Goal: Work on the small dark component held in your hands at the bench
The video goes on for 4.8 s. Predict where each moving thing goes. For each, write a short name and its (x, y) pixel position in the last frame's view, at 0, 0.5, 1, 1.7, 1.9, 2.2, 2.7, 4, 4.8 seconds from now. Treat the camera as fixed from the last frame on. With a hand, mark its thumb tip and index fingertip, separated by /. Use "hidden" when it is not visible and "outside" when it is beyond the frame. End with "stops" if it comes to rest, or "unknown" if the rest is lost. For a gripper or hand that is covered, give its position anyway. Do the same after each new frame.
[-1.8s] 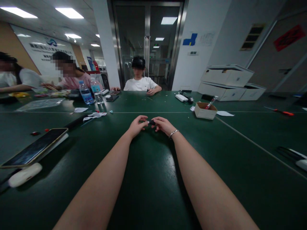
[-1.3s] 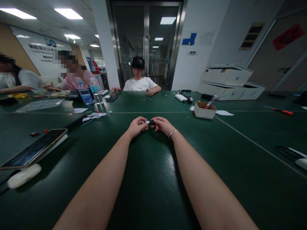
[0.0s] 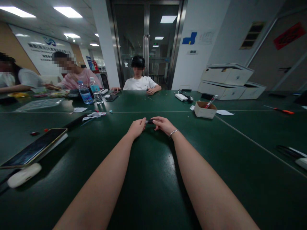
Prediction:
left hand: (146, 118)/(145, 127) (147, 120)/(146, 125) (146, 119)/(145, 127) (145, 120)/(147, 120) stops

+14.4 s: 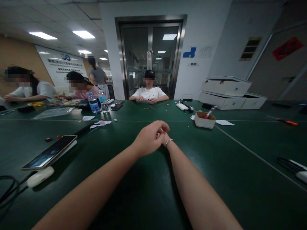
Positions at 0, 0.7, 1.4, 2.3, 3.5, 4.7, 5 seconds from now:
left hand: (163, 134)/(169, 132) (150, 129)/(150, 128) stops

